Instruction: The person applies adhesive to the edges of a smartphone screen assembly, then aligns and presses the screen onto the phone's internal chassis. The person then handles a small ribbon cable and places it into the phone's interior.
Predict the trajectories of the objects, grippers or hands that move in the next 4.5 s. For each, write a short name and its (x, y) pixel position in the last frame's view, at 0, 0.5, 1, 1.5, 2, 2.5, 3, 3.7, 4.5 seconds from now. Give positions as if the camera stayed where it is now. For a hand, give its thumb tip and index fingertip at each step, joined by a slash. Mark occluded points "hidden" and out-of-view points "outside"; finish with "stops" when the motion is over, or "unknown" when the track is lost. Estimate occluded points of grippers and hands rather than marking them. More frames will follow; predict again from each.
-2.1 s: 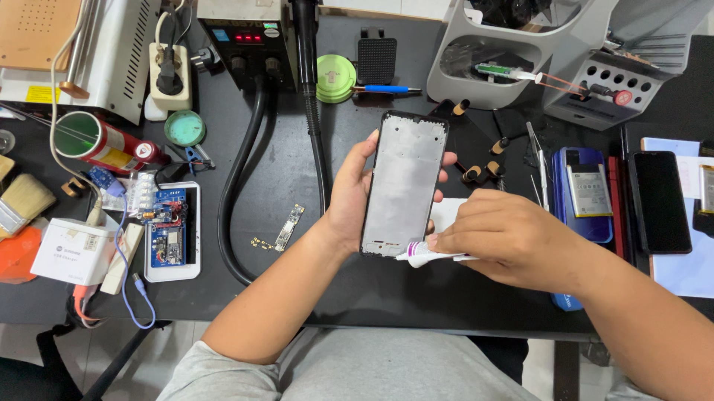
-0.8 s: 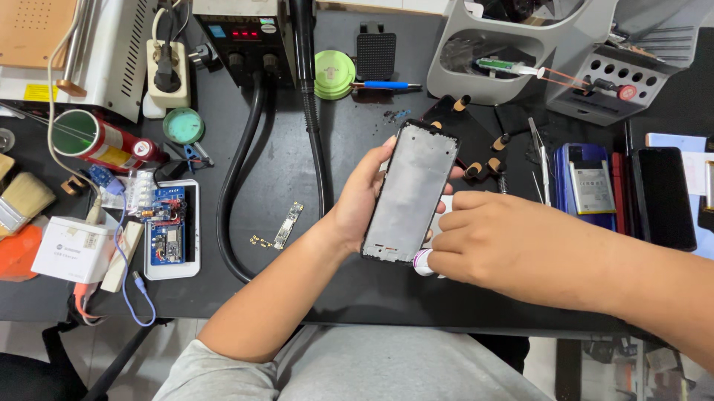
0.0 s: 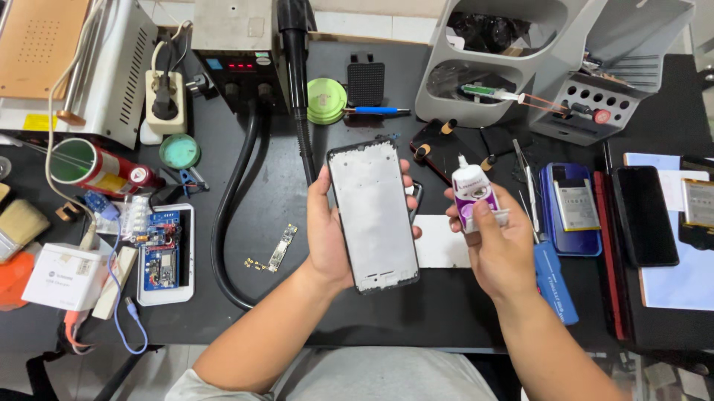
phone chassis with silver plate and black rim: (374, 216) (379, 233) (384, 234) (387, 236) (388, 236) (387, 235) (379, 230) (368, 225) (363, 222)
white and purple glue tube: (475, 197) (469, 209) (438, 208) (435, 211) (436, 211) (433, 210) (417, 207) (402, 209) (399, 213)
left hand: (323, 163)/(404, 161) (329, 194)/(403, 182) (338, 209)/(401, 194) (344, 213)/(405, 201) (347, 216)/(405, 202) (346, 215)/(402, 200) (341, 222)/(397, 204) (333, 229)/(377, 186) (325, 227)/(369, 177)
right hand: (480, 198)/(469, 181) (463, 207)/(452, 196) (430, 207)/(431, 193) (429, 209)/(430, 195) (428, 209)/(431, 196) (427, 206)/(430, 191) (413, 207)/(417, 191) (402, 211)/(405, 199) (400, 217)/(401, 203)

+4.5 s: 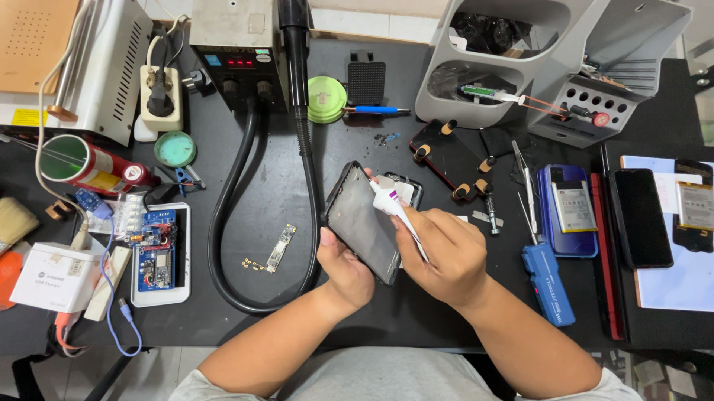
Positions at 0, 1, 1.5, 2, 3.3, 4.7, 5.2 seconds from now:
phone chassis with silver plate and black rim: (363, 223) (356, 218) (352, 216) (348, 215) (339, 211) (320, 203) (315, 210)
white and purple glue tube: (399, 214) (397, 217) (396, 218) (395, 220) (398, 227) (444, 211) (406, 230)
left hand: (324, 227)/(368, 177) (313, 226)/(356, 173) (308, 222)/(351, 170) (301, 222)/(344, 166) (288, 222)/(332, 163) (247, 191)/(310, 146) (247, 217)/(306, 155)
right hand: (400, 217)/(402, 203) (397, 222)/(400, 209) (397, 225)/(399, 211) (396, 225)/(399, 213) (398, 233)/(400, 220) (430, 211)/(424, 202) (400, 232)/(408, 211)

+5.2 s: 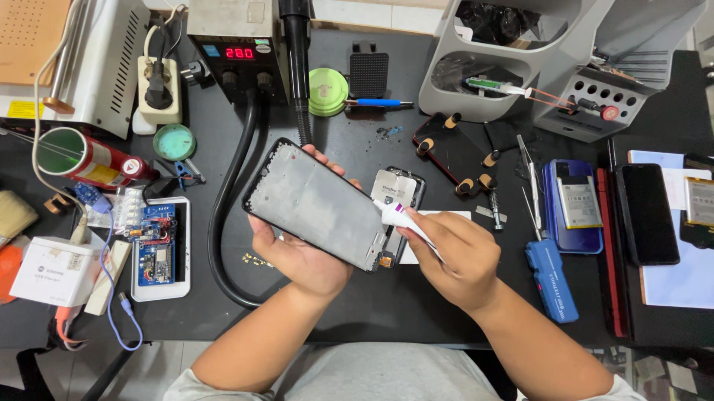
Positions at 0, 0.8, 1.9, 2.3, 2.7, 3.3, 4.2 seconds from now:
left hand: (247, 211)/(307, 149) (253, 222)/(311, 154) (254, 223)/(308, 153) (252, 221)/(307, 153) (247, 227)/(303, 154) (246, 229)/(298, 155) (255, 246)/(300, 162)

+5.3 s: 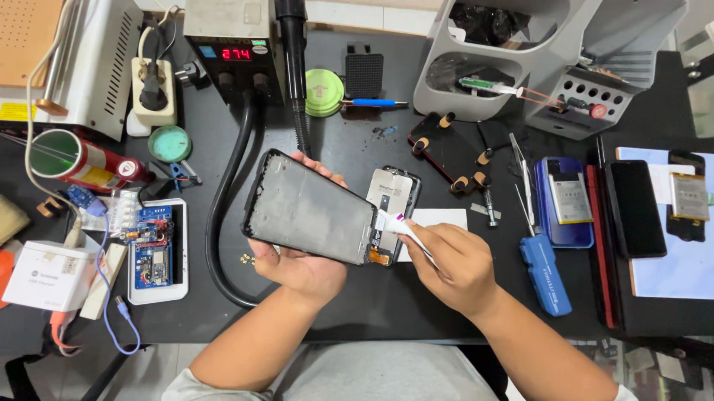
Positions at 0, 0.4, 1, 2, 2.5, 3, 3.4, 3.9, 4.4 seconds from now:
phone chassis with silver plate and black rim: (309, 209) (308, 198) (300, 182) (311, 176) (310, 176) (310, 167) (321, 162) stops
white and purple glue tube: (405, 229) (416, 224) (457, 220) (468, 235) stops
phone screen with orange ribbon cable: (386, 213) (386, 213) (386, 213) (377, 220) (377, 205) (439, 174) (423, 181) (419, 182) (447, 172)
left hand: (246, 236)/(294, 155) (238, 221)/(294, 149) (231, 171)/(295, 128) (259, 150)/(317, 128) (255, 148)/(314, 124) (253, 139)/(315, 115) (274, 129)/(336, 113) (278, 136)/(339, 122) (275, 136)/(336, 120)
right hand: (406, 239)/(408, 221) (411, 235)/(416, 218) (454, 239)/(444, 224) (360, 219)/(402, 168) (369, 223)/(411, 160) (473, 165)/(437, 138) (433, 190)/(422, 144) (416, 207)/(424, 155) (485, 171)/(443, 141)

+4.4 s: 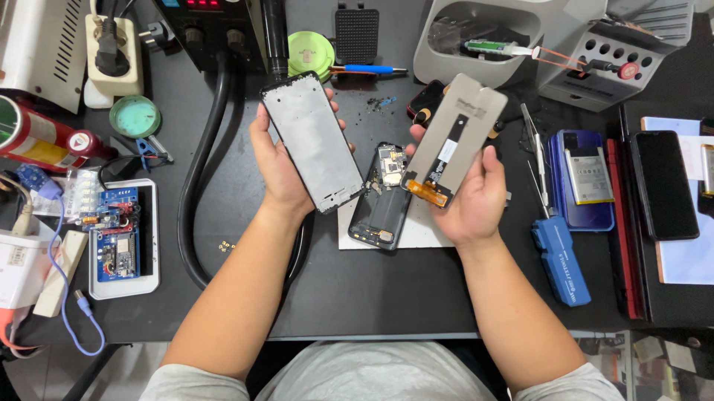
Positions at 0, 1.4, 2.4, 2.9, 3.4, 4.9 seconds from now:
phone chassis with silver plate and black rim: (312, 143) (330, 154) (319, 141) (321, 142) (340, 151) (388, 162)
phone screen with orange ribbon cable: (454, 139) (470, 147) (400, 172) (397, 172) (399, 166) (407, 162)
left hand: (256, 108)/(326, 90) (280, 116)/(342, 103) (277, 155)/(304, 99) (284, 157)/(306, 96) (312, 161)/(323, 99) (388, 183)/(384, 125)
right hand: (493, 146)/(446, 114) (508, 153)/(456, 127) (395, 206)/(442, 138) (393, 206)/(441, 137) (398, 202)/(436, 140) (394, 215)/(416, 158)

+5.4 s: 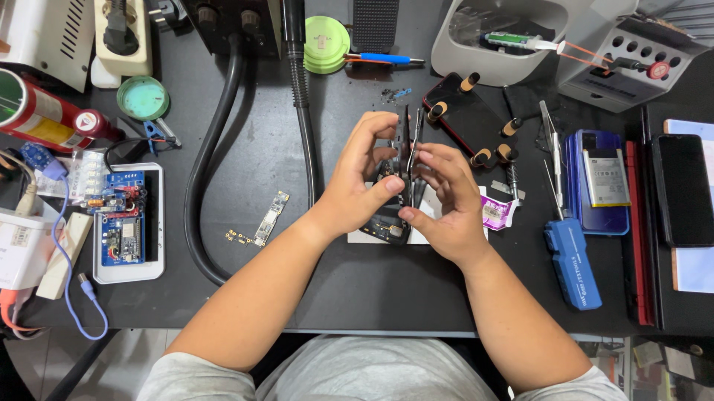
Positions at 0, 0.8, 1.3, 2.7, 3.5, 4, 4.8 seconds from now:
phone chassis with silver plate and black rim: (403, 158) (405, 159) (397, 158) (370, 154) (371, 146) (361, 141) (365, 147)
phone screen with orange ribbon cable: (415, 158) (413, 161) (404, 159) (371, 152) (372, 144) (362, 139) (366, 145)
left hand: (403, 184)/(397, 120) (404, 193)/(406, 124) (404, 179)/(407, 121) (355, 133)/(382, 93) (355, 129)/(371, 86) (345, 126)/(361, 81) (372, 132)/(374, 92)
right hand: (400, 216)/(422, 154) (394, 220)/(416, 160) (398, 224)/(412, 157) (425, 208)/(415, 214) (396, 219)/(396, 230) (418, 200)/(404, 180) (425, 190)/(428, 195)

